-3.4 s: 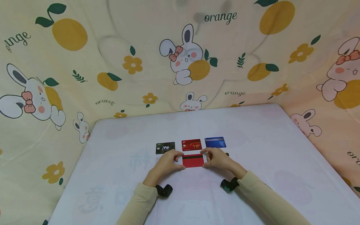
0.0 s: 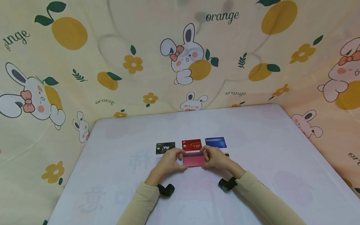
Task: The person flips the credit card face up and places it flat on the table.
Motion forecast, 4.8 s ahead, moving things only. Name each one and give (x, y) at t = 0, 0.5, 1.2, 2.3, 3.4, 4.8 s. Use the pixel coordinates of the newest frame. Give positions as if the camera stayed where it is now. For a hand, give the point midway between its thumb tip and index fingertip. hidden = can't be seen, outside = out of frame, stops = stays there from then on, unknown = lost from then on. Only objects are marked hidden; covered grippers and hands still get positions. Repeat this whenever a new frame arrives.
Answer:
red card with black stripe and pink-white front: (193, 159) (193, 158) (193, 157) (192, 155) (192, 153) (191, 150)
left hand: (189, 160) (189, 159) (191, 158) (195, 157) (195, 155) (196, 151)
right hand: (205, 160) (204, 158) (203, 156) (201, 155) stops

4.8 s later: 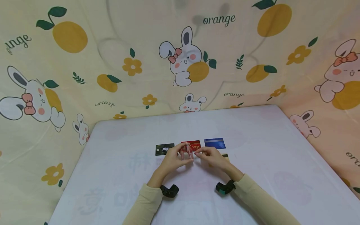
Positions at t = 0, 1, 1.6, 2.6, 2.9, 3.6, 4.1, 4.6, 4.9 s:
red card with black stripe and pink-white front: (190, 151) (191, 152) (192, 152) (193, 150) (194, 151) (193, 152) (193, 154) (193, 156) (192, 158)
left hand: (195, 152) (195, 152) (194, 153) (189, 151) (188, 152) (187, 153) (188, 155) (187, 157) (187, 159)
right hand: (199, 154) (200, 155) (202, 154) (205, 152) (206, 152) (206, 153) (207, 153) (207, 156) (206, 158)

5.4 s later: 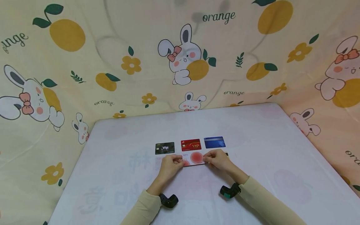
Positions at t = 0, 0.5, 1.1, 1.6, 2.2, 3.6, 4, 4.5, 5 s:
left hand: (187, 160) (187, 160) (187, 160) (187, 160) (187, 161) (201, 152) (204, 147) (208, 145) (209, 142)
right hand: (206, 159) (206, 159) (206, 159) (206, 159) (205, 160) (221, 148) (226, 144) stops

